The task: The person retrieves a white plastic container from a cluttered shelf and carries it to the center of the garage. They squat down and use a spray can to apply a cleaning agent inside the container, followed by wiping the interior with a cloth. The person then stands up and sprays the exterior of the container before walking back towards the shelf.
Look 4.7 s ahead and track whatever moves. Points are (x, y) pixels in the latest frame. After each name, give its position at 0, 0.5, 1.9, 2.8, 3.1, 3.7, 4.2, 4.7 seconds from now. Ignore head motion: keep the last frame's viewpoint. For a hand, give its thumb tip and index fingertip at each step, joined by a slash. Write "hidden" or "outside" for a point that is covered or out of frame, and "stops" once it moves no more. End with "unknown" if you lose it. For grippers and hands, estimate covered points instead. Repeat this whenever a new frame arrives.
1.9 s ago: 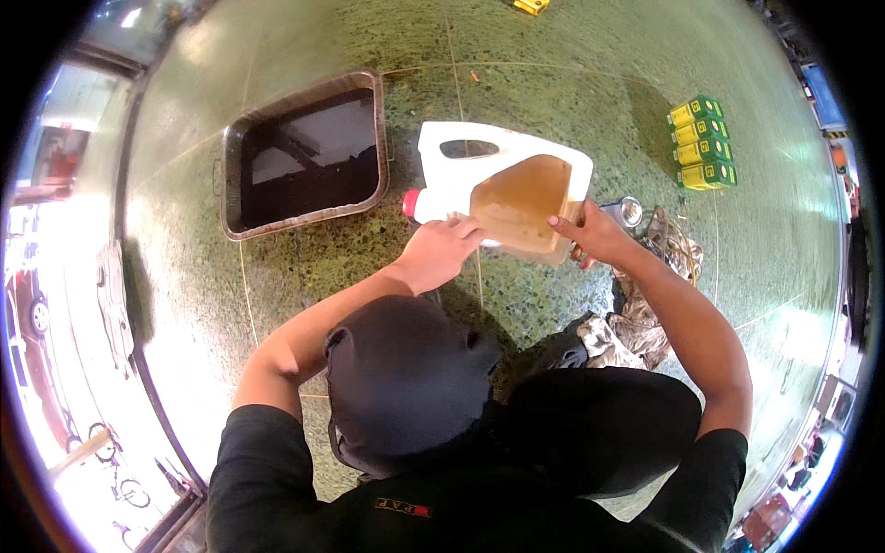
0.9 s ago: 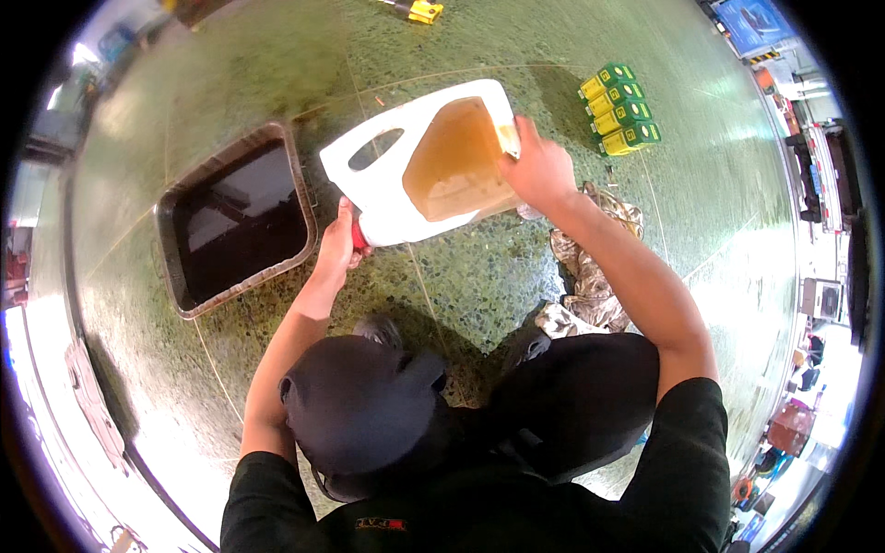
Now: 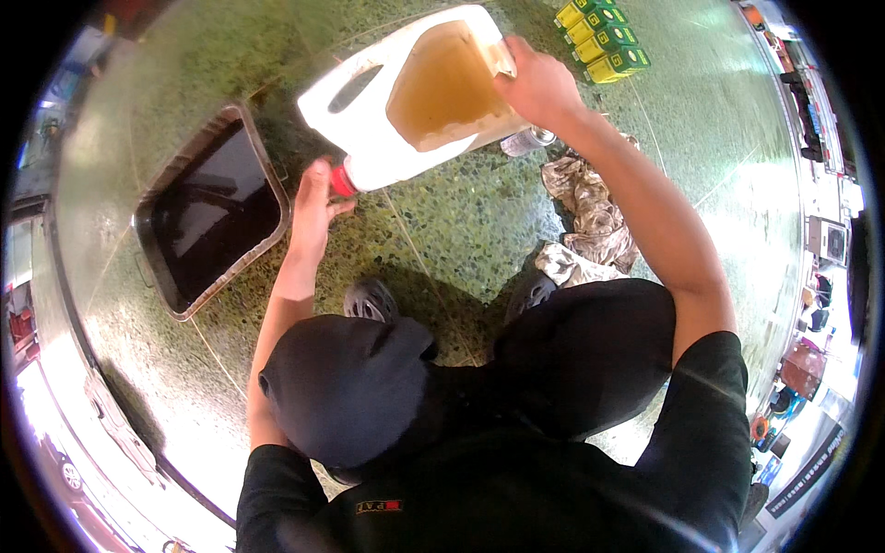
white plastic jug with cut-out side: (412, 100) (402, 103) (128, 190) (110, 188) (101, 190) (112, 218) (123, 204) (135, 191)
red screw cap: (340, 180) (355, 229) (405, 266) stops
white and blue spray can: (527, 140) (527, 140) (529, 134) (139, 134) (108, 126) (105, 201) (119, 180) (131, 163)
left hand: (330, 166)/(338, 165) (353, 212)/(350, 218) (142, 237)/(136, 233) (136, 243)/(125, 238) (124, 239)/(115, 233) (125, 270)/(121, 263) (136, 255)/(130, 248) (145, 238)/(140, 231)
right hand: (501, 76)/(510, 45) (496, 79)/(506, 50) (529, 144)/(542, 107) (175, 102)/(185, 35) (137, 56)/(165, 5) (133, 208)/(102, 185) (138, 195)/(115, 171) (147, 178)/(133, 144)

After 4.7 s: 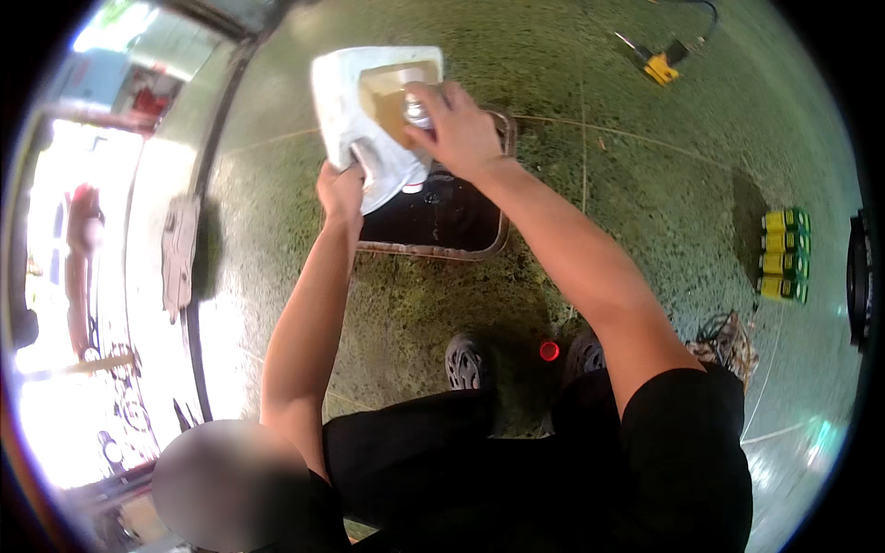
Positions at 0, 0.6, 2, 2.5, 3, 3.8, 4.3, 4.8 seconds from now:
white plastic jug with cut-out side: (371, 122) (376, 122) (354, 114) (343, 128) (345, 118) (392, 119) (399, 97) (351, 131)
white and blue spray can: (420, 115) (442, 107) (594, 213) (615, 263) hidden hidden hidden hidden
blue spray can: hidden hidden hidden hidden hidden (661, 503) (674, 494) (688, 485)
left hand: (355, 168)/(352, 157) (362, 170)/(358, 157) (362, 160)/(355, 140) (333, 181)/(326, 161) (335, 173)/(330, 154) (394, 120)/(386, 112) (423, 96)/(416, 92) (316, 140)/(315, 137)
right hand: (407, 130)/(411, 89) (434, 118)/(441, 81) (592, 196)/(599, 189) (607, 220)/(615, 227) (590, 169)/(589, 145) (600, 406)/(604, 399) (644, 491)/(661, 495) (677, 497)/(693, 495)

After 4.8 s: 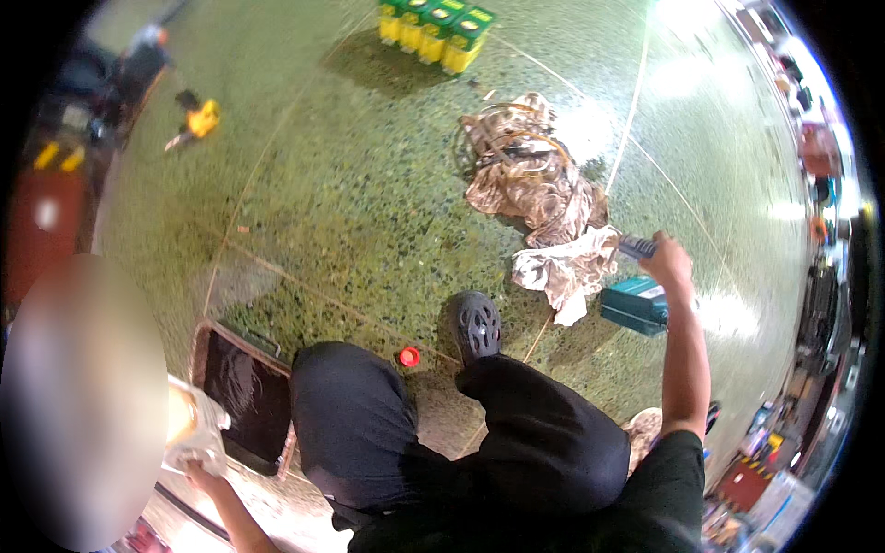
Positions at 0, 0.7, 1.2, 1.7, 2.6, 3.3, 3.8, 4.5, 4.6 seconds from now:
white plastic jug with cut-out side: (191, 426) (161, 429) (170, 456) (182, 442) (192, 444) (185, 438) (186, 431) (177, 433) (176, 432)
blue spray can: (637, 247) (350, 212) (191, 381) (220, 362) (190, 439) (191, 426) (179, 389) (194, 436) (195, 433)
left hand: (192, 457)/(189, 454) (205, 462)/(195, 458) (215, 481)/(210, 484) (230, 462)/(219, 467) (236, 466)/(226, 468) (228, 456)/(222, 458) stops
right hand: (647, 260)/(656, 238) (387, 226)/(375, 173) (207, 368)/(162, 341) (188, 338)/(181, 309) (201, 453)/(159, 428) (202, 444)/(176, 439) (183, 409)/(160, 399) (202, 453)/(175, 444) (204, 454)/(177, 445)

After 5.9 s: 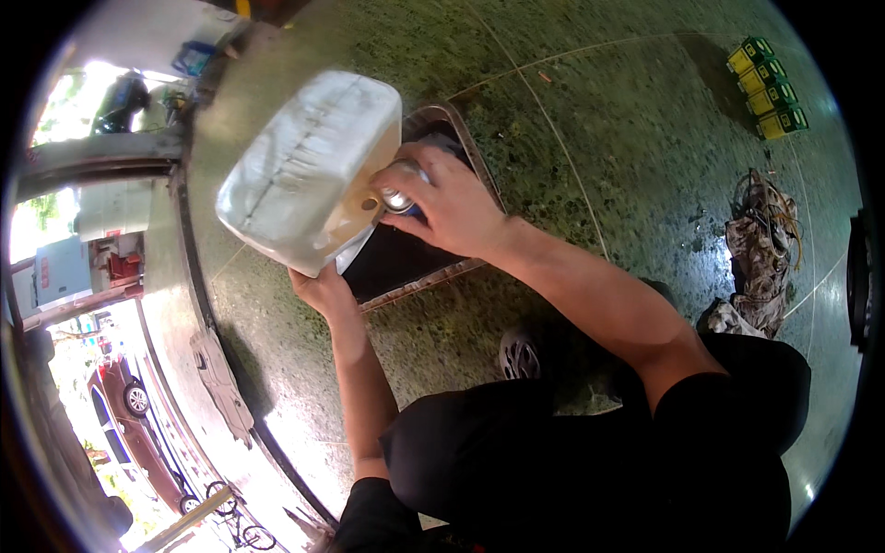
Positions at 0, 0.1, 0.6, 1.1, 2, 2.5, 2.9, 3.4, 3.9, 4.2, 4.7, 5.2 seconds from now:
white plastic jug with cut-out side: (312, 173) (309, 172) (315, 159) (314, 186) (279, 190) (279, 189) (238, 169) outside (719, 107) (733, 197) (725, 228) (735, 228)
blue spray can: (404, 191) (395, 201) (520, 120) (674, 206) (688, 228) stops
white rag: (733, 319) (733, 319) (733, 319) (733, 319) (768, 374) (759, 400) stops
large stained beige rag: (758, 270) (758, 270) (758, 270) (758, 270) (758, 270) (793, 303) (806, 308) (816, 315) (817, 310) (840, 344) (764, 248) (751, 252)
left hand: (329, 249)/(304, 238) (328, 250)/(303, 238) (292, 224)/(284, 218) (299, 232)/(288, 229) (280, 234)/(267, 239) (263, 230)/(250, 237) (238, 221)/(226, 225) (304, 40)/(313, 31) (694, 152)/(684, 144) (701, 234)/(694, 207) (694, 265)/(697, 238) (697, 260)/(706, 237)
right hand: (393, 220)/(382, 181) (385, 231)/(372, 196) (499, 146)/(496, 86) (655, 221)/(659, 177) (708, 361)/(711, 349) (759, 307)/(760, 317) (778, 320)/(777, 317) (787, 325)/(779, 312) (782, 309)/(781, 289) (790, 323)/(804, 308) (751, 219)/(747, 211) (698, 252)/(689, 224)

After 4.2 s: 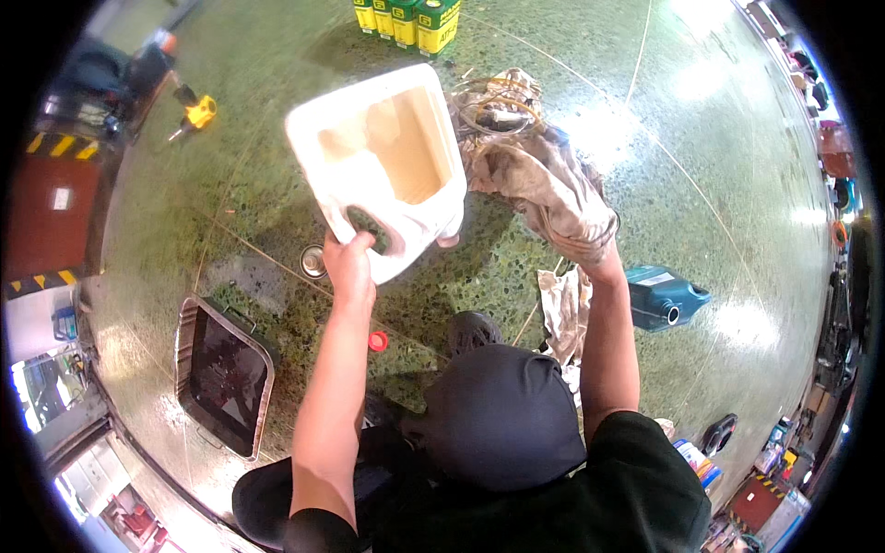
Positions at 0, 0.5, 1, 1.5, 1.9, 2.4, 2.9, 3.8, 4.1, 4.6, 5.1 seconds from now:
white plastic jug with cut-out side: (382, 166) (398, 197) (399, 192) (396, 185) (401, 188) (409, 198) (410, 162) (386, 145) (416, 153) (395, 130) (277, 130)
large stained beige rag: (546, 191) (474, 161) (482, 169) (489, 157) (493, 172) (504, 161) (522, 166) (541, 169) (534, 186) (521, 158) (468, 197)
left hand: (368, 236)/(353, 216) (386, 263)/(377, 236) (373, 264)/(368, 236) (384, 265)/(374, 243) (383, 269)/(374, 244) (394, 272)/(386, 248) (384, 267)/(378, 237) (349, 254)/(345, 223) (361, 250)/(354, 224) (368, 217)/(358, 192) (297, 211)/(267, 183)
right hand: (545, 200)/(544, 171) (388, 176)/(384, 172) (398, 239)/(375, 226) (403, 181)/(403, 167) (394, 228)/(382, 219) (431, 189)/(430, 180) (418, 223)/(407, 217) (437, 161)/(437, 128) (385, 177)/(372, 140) (392, 170)/(381, 160) (438, 241)/(426, 225)

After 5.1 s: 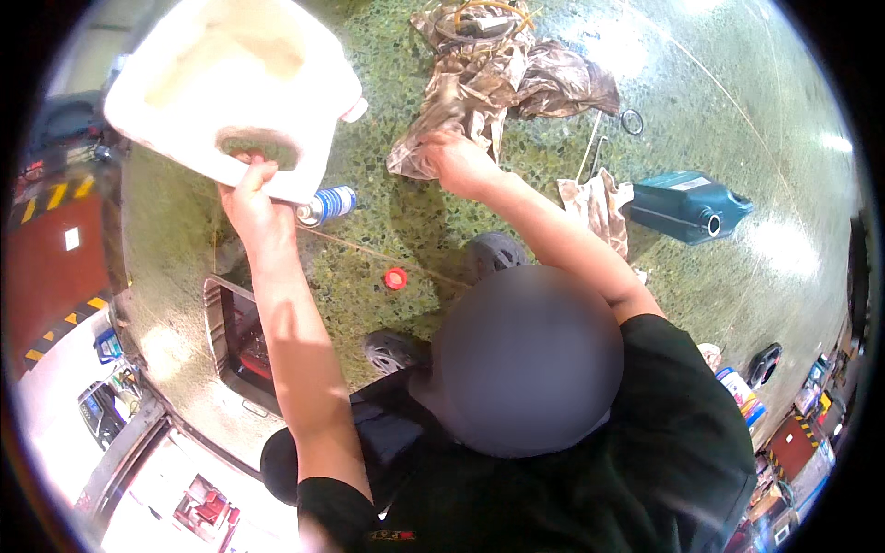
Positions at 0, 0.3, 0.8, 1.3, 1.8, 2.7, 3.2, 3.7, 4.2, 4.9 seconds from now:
white plastic jug with cut-out side: (232, 94) (268, 98) (381, 116) (318, 119) (310, 114) (331, 126) (345, 108) (416, 96) (422, 89) (466, 77)
crumpled stained brown rag: (556, 80) (556, 80) (556, 80) (546, 75) (482, 105) (500, 126) (413, 124) (497, 101) (483, 129) (510, 146)
left hand: (270, 164)/(237, 147) (312, 181)/(280, 157) (401, 192)/(377, 170) (358, 197)/(330, 177) (353, 188)/(325, 163) (367, 201)/(339, 173) (374, 204)/(354, 171) (409, 195)/(402, 166) (423, 181)/(419, 150) (450, 182)/(444, 145)
right hand: (439, 163)/(423, 149) (466, 190)/(448, 184) (540, 202)/(529, 189) (563, 74)/(565, 73) (476, 169)/(467, 155) (552, 149)/(551, 134) (418, 183)/(394, 148) (403, 144)/(382, 121) (429, 94)/(410, 78) (463, 69)/(453, 43)

